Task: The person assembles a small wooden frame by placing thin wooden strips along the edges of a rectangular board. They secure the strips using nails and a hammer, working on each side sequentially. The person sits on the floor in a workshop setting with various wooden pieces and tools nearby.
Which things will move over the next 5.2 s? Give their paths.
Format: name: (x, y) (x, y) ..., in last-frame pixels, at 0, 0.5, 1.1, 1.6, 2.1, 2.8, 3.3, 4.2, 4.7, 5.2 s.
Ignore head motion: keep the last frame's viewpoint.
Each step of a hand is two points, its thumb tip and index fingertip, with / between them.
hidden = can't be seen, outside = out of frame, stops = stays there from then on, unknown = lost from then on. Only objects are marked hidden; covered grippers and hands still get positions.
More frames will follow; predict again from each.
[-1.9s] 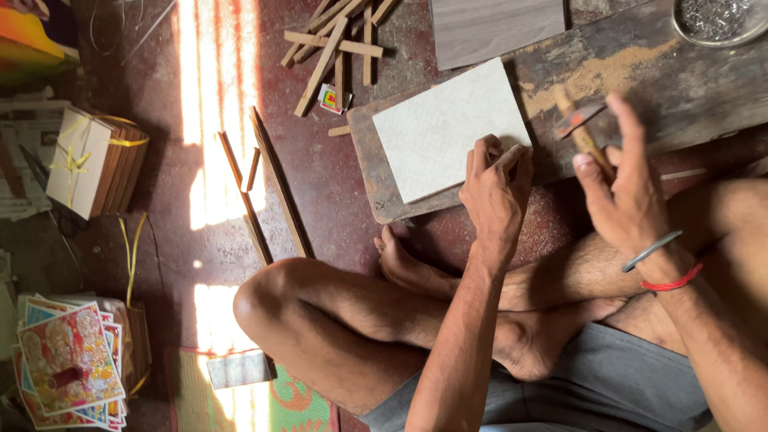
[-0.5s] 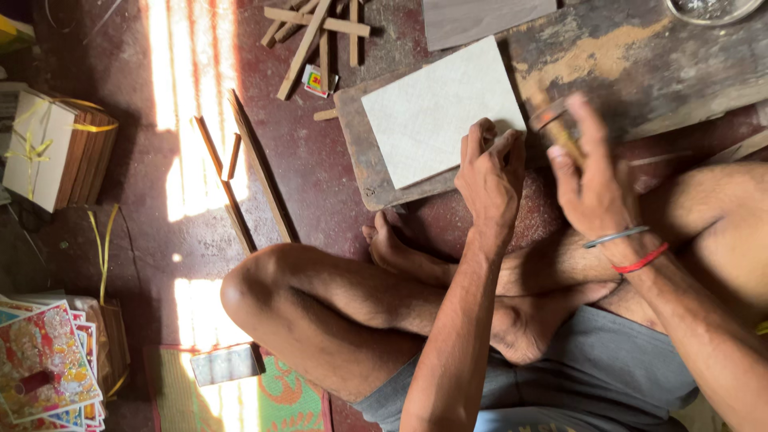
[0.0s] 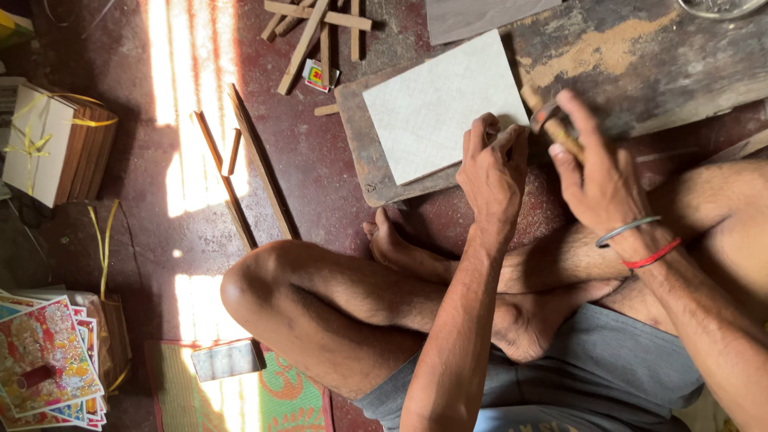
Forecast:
small hammer with colourful taped wooden handle: (568, 143) (583, 140) (575, 136) (557, 139) (564, 142) (578, 133) (590, 148) (605, 146) (584, 144) (611, 154)
left hand: (520, 139)/(517, 126) (519, 139)/(516, 127) (521, 138)/(518, 126) (523, 133)/(522, 124) (522, 136)/(521, 121) (525, 137)/(523, 123) (519, 137)/(517, 128) (519, 150)/(522, 137) (506, 163)/(517, 141) (496, 172)/(514, 142)
right hand: (560, 152)/(575, 97) (566, 140)/(589, 87) (560, 148)/(574, 93) (552, 139)/(566, 79) (565, 152)/(577, 99) (565, 140)/(581, 78) (585, 159)/(623, 96) (593, 147)/(630, 91) (573, 139)/(602, 91) (596, 146)/(649, 99)

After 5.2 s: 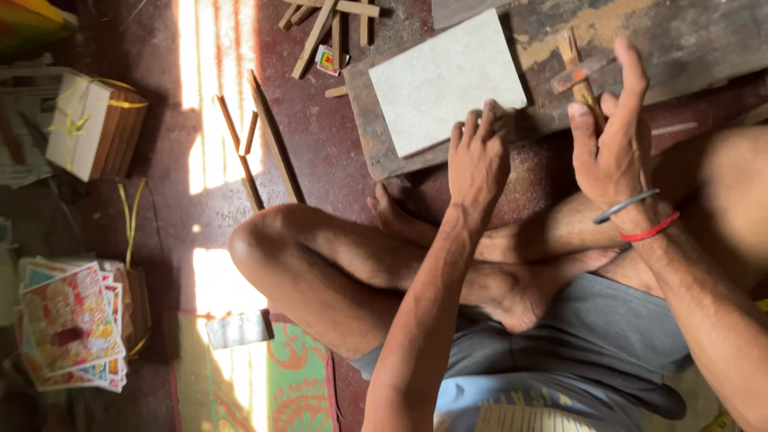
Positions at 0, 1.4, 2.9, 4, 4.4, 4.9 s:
small hammer with colourful taped wooden handle: (592, 109) (544, 111) (543, 102) (574, 99) (569, 82) (576, 85)
right hand: (578, 104)/(625, 52) (546, 106)/(552, 61) (546, 103)/(544, 75) (550, 81)/(575, 28) (560, 78)/(545, 31) (545, 91)/(532, 53)

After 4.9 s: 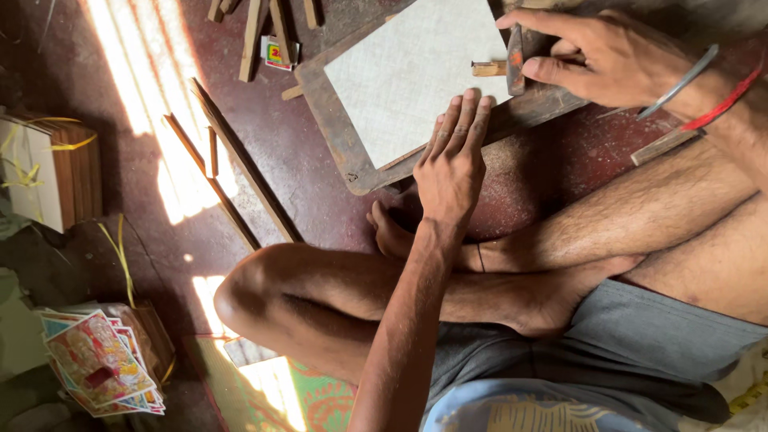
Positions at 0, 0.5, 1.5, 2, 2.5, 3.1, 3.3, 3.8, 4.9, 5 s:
small hammer with colourful taped wooden handle: (568, 64) (562, 99) (674, 226) stops
left hand: (459, 139)/(486, 98) (456, 137)/(485, 100) (382, 157)/(373, 139) (351, 154)/(325, 134) (355, 158)/(325, 136) stops
right hand: (530, 72)/(509, 24) (537, 71)/(529, 59) (523, 103)/(519, 91) (515, 77)/(514, 67) (510, 75)/(510, 63) (513, 78)/(511, 66) (515, 78)/(514, 66) (515, 81)/(514, 69) (573, 38)/(568, 28) (586, 37)/(580, 27)

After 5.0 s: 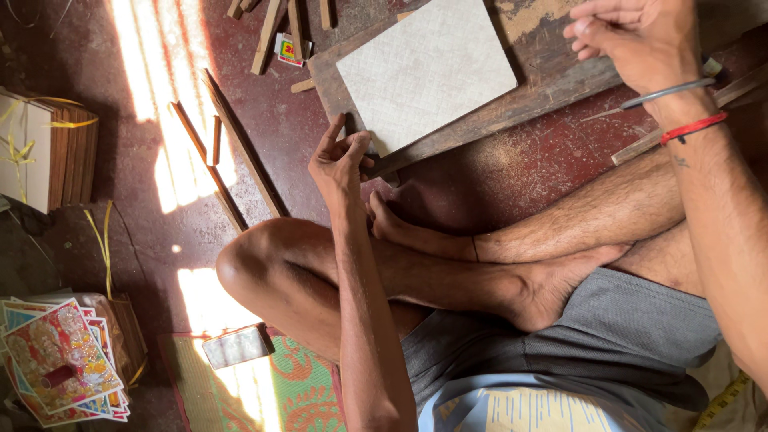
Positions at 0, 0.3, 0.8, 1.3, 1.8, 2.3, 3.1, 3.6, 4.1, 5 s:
left hand: (365, 137)/(340, 117) (366, 136)/(340, 117) (363, 138)/(339, 118) (360, 152)/(341, 133) (518, 213)/(516, 203) (485, 161)/(485, 161) (483, 89)/(479, 82) (493, 83)/(487, 76) (508, 85)/(495, 77) (509, 91)/(493, 81)
right hand: (580, 25)/(576, 15) (548, 54)/(545, 46) (541, 58)/(544, 59) (553, 83)/(554, 86) (533, 206)/(533, 191) (526, 140)/(523, 129) (514, 73)/(509, 70) (514, 75)/(511, 71) (513, 76)/(510, 64) (512, 78)/(509, 63)

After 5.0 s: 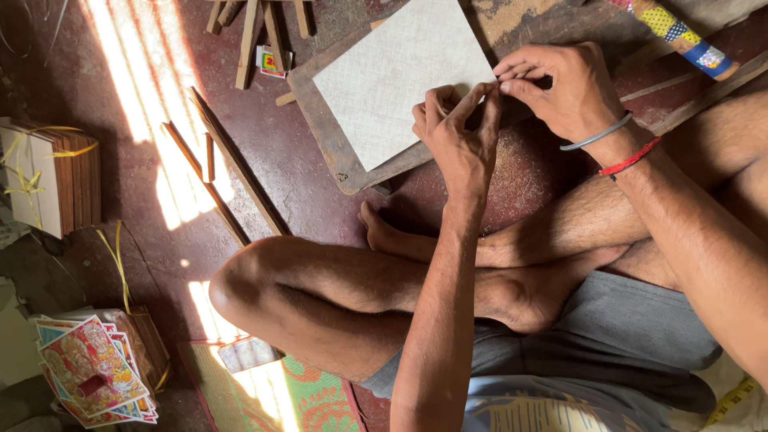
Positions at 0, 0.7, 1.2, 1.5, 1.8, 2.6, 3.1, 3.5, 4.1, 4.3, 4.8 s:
small hammer with colourful taped wooden handle: (660, 22) (656, 9) (606, 41) (550, 97) (572, 118) (531, 100) (539, 84) (527, 103) (532, 98) (527, 98) (524, 93)
right hand: (503, 85)/(499, 69) (601, 17)/(602, 3) (590, 23)/outside (561, 73)/(545, 39) (577, 68)/(550, 70) (528, 79)/(526, 44) (523, 72)/(522, 39) (526, 80)/(525, 51) (521, 82)/(521, 56) (529, 83)/(530, 55) (524, 83)/(522, 51)

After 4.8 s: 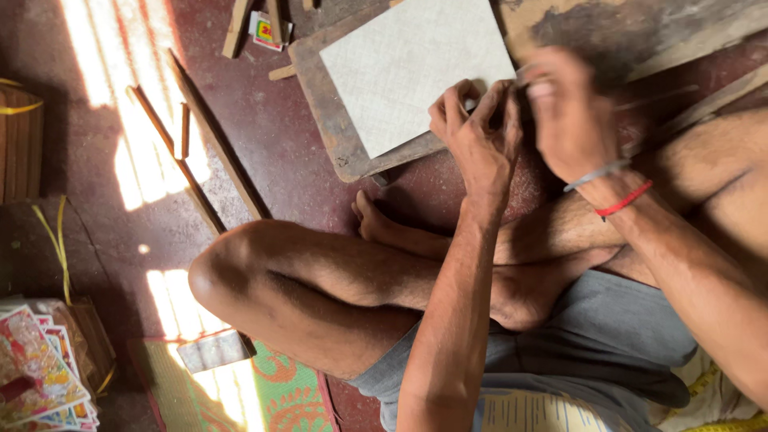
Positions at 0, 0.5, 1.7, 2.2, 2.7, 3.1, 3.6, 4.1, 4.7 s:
small hammer with colourful taped wooden handle: (548, 96) (570, 91) (547, 85) (564, 77) (558, 71) (558, 73) (556, 73) (570, 74) (564, 79)
left hand: (513, 106)/(499, 88) (511, 105)/(498, 88) (476, 121)/(482, 95) (476, 121)/(484, 99) (468, 126)/(487, 92) (474, 122)/(486, 97) (474, 118)/(481, 83) stops
right hand: (548, 87)/(553, 54) (556, 79)/(569, 45) (542, 77)/(560, 22) (533, 83)/outside (521, 87)/outside (522, 96)/outside (527, 79)/outside (550, 61)/(571, 7) (553, 65)/(570, 10)

